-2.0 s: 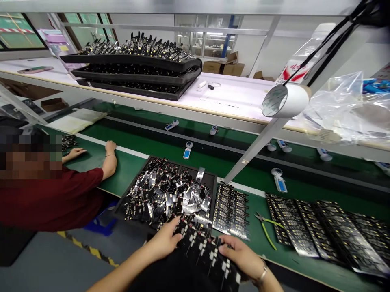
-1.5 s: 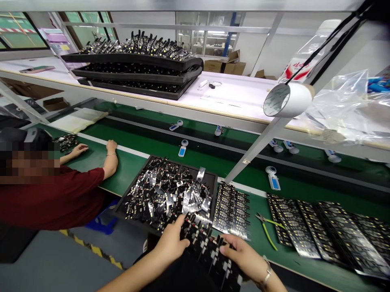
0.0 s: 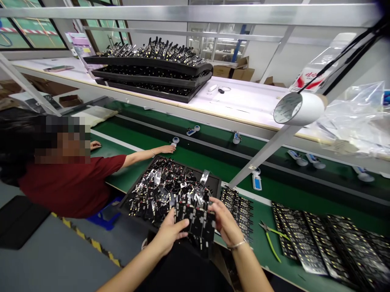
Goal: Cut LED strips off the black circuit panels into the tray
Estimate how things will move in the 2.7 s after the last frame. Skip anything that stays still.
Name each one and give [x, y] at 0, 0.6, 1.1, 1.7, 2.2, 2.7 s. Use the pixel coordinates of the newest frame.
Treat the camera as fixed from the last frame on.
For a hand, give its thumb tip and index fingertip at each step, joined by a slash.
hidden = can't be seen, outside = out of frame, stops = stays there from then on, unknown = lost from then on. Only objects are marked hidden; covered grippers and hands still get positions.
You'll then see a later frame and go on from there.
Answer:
black LED circuit panel: [196, 225] [186, 218] [179, 215] [188, 209] hidden hidden
black LED circuit panel: [238, 213] [238, 213] [238, 213] [238, 213] [236, 215] [212, 208]
left hand: [189, 220]/[185, 208] [182, 213]/[177, 200] [182, 225]/[176, 205] [177, 198]/[172, 183] [165, 225]/[160, 213] [189, 232]/[198, 216]
right hand: [208, 207]/[207, 201] [194, 215]/[196, 208] [187, 218]/[189, 207] [209, 203]/[215, 200] [226, 217]/[238, 214] [214, 212]/[215, 212]

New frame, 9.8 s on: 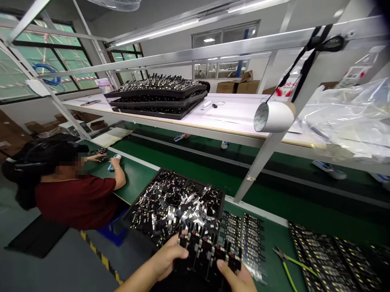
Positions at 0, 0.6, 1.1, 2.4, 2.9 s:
black LED circuit panel: [208, 256] [201, 251] [194, 235] [199, 202] hidden
left hand: [191, 256]/[196, 239] [197, 259]/[196, 237] [194, 247]/[192, 234] [193, 188]/[196, 180] [205, 193]/[203, 185]
right hand: [222, 257]/[214, 248] [204, 253]/[204, 243] [197, 243]/[196, 241] [199, 211]/[199, 217] [246, 251]/[262, 250]

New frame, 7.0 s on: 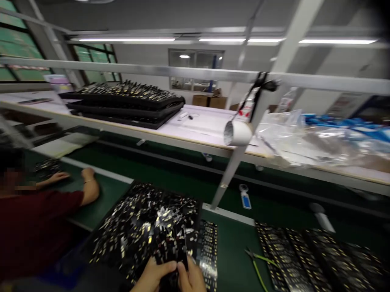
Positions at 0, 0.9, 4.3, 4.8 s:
black LED circuit panel: [207, 253] [206, 253] hidden [179, 255]
left hand: [174, 265]/[170, 251] [161, 200]/[160, 195] unknown
right hand: [179, 264]/[174, 260] [207, 255]/[213, 255] unknown

